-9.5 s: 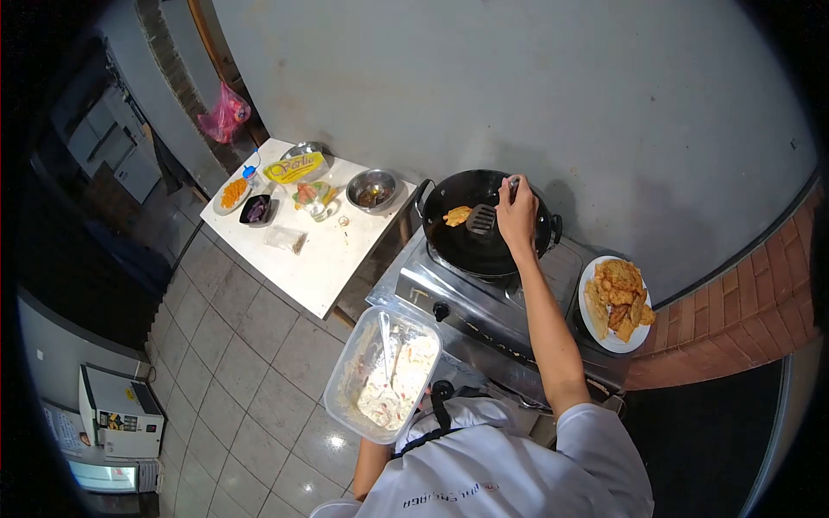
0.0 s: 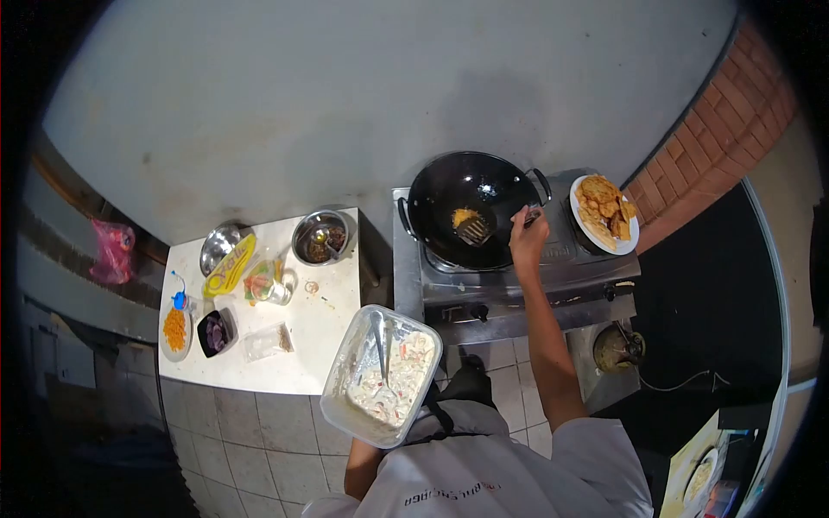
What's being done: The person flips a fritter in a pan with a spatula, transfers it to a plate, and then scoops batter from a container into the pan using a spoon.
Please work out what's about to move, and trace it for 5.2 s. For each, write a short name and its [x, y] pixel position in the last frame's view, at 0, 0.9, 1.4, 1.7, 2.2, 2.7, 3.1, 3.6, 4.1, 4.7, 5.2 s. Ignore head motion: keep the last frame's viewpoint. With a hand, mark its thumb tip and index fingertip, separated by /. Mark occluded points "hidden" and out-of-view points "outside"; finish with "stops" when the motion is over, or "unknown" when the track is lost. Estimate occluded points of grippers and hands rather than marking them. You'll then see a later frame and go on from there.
black slotted spatula: [492, 227] [507, 220] [520, 219] [514, 220] [517, 219] [515, 220] [517, 224] [522, 213] [514, 210] [503, 211] [499, 216]
clear plastic batter container with spoon: hidden hidden [408, 421] [392, 420] [388, 417] [404, 420] stops
right hand: [522, 206]/[521, 216] [537, 211]/[531, 213] [543, 218]/[536, 215] [539, 218]/[533, 215] [539, 215]/[535, 212] [535, 214]/[530, 212] [541, 214]/[536, 215] [539, 204]/[537, 206] [529, 195]/[528, 200] [522, 204]/[517, 204] [517, 215]/[514, 212]

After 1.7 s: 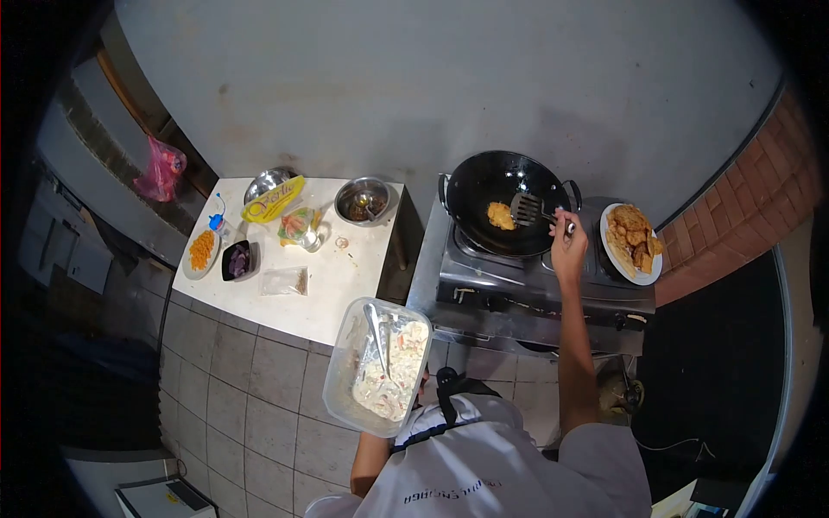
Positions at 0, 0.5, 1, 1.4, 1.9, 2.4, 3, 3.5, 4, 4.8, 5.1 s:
black slotted spatula: [538, 214] [541, 213] [539, 214] [540, 218] [547, 210] [541, 207] [529, 202] [524, 203] [521, 204] [539, 212] [522, 215]
right hand: [561, 216]/[557, 214] [562, 213]/[558, 211] [558, 212]/[554, 211] [563, 213]/[559, 215] [564, 204]/[562, 206] [556, 196]/[555, 202] [547, 199]/[543, 199] [541, 206]/[538, 204] [533, 207]/[533, 204] [568, 196]/[563, 204] [551, 197]/[547, 205]

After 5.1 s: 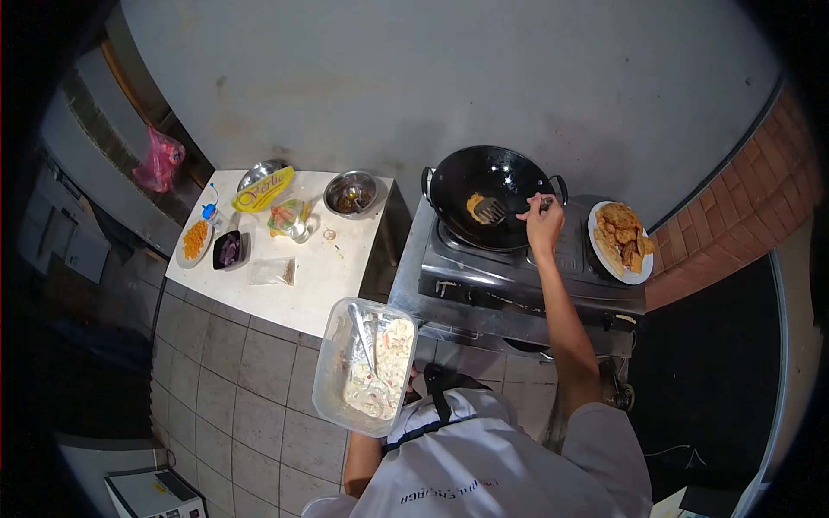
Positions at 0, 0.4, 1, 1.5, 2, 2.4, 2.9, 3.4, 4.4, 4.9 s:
black slotted spatula: [506, 211] [502, 215] [502, 214] [508, 214] [523, 203] [507, 196] [487, 188] [508, 218] [502, 217] [499, 216]
clear plastic batter container with spoon: [365, 366] [362, 369] [372, 365] [371, 361] [352, 337] [331, 306] [334, 294] [332, 299] stops
left hand: [335, 354]/[385, 334] [339, 354]/[388, 340] [344, 350]/[395, 335] [345, 349]/[392, 330] [329, 322]/[379, 309] [318, 294]/[360, 282] [321, 284]/[359, 279] [322, 291]/[358, 286] stops
right hand: [536, 193]/[532, 201] [533, 196]/[530, 205] [532, 192]/[531, 202] [537, 194]/[534, 201] [544, 184]/[543, 190] [537, 182]/[534, 187] [509, 191]/[506, 192] [548, 207]/[544, 213] [531, 210]/[526, 225] [533, 207]/[527, 221]

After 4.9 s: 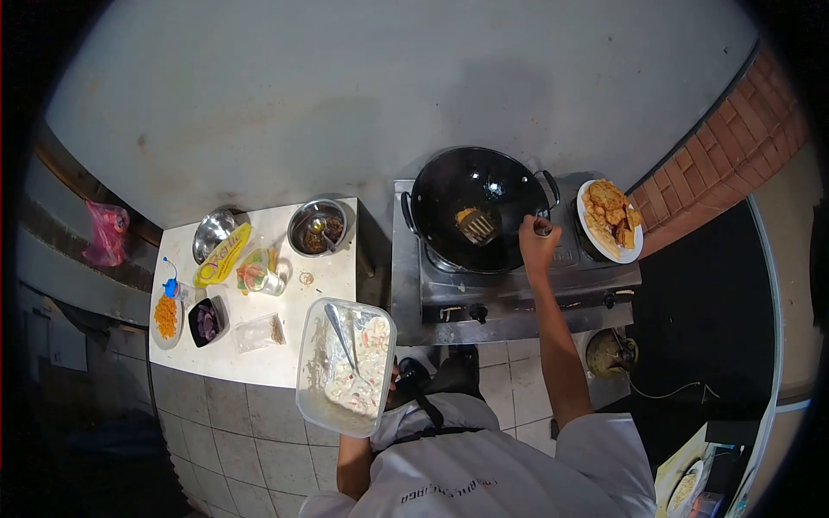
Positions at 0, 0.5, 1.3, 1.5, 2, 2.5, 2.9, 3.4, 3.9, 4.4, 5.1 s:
black slotted spatula: [496, 229] [497, 228] [503, 230] [502, 230] [501, 225] [500, 224] [510, 224] [527, 213] [517, 209] [531, 205] [528, 196]
clear plastic batter container with spoon: [346, 368] [348, 370] [348, 366] [351, 366] [349, 365] [346, 363] [349, 358] [352, 358] [369, 358] [406, 371] [448, 392]
left hand: [332, 360]/[372, 344] [332, 362]/[372, 346] [329, 356]/[372, 338] [328, 357]/[370, 337] [333, 357]/[378, 341] [330, 355]/[373, 336] [324, 350]/[370, 333] [328, 349]/[377, 332] [345, 342]/[399, 317] [382, 372]/[430, 336] [421, 398]/[459, 356]
right hand: [531, 214]/[527, 229] [529, 214]/[527, 228] [539, 211]/[528, 222] [534, 210]/[529, 225] [531, 198]/[535, 216] [528, 200]/[531, 216] [549, 210]/[537, 223] [539, 201]/[541, 213] [532, 191]/[531, 205] [540, 177]/[541, 191] [528, 154]/[531, 169]

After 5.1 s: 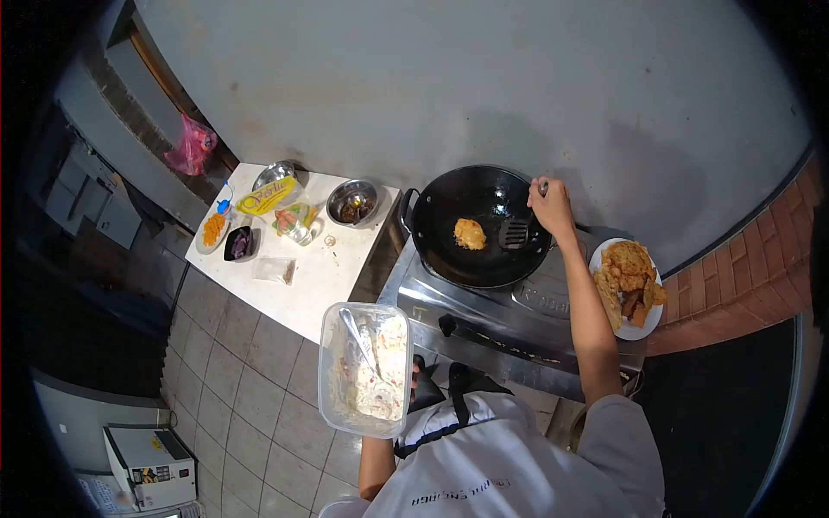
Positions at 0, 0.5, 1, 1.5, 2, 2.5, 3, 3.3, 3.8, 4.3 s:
black slotted spatula: [522, 223] [528, 224] [504, 227] [492, 213] [487, 222] [514, 240] [502, 246] [502, 240] [507, 231] [520, 234]
clear plastic batter container with spoon: [367, 369] [373, 365] [375, 363] [375, 362] [375, 362] [375, 362] [375, 361] [381, 358] [376, 362] [375, 367]
right hand: [532, 180]/[533, 196] [533, 181]/[536, 198] [519, 197]/[520, 215] [497, 213]/[508, 218] [492, 220]/[502, 226] [543, 211]/[537, 228] [529, 214]/[526, 231] [523, 204]/[521, 221] [531, 195]/[527, 216] [534, 193]/[535, 210]

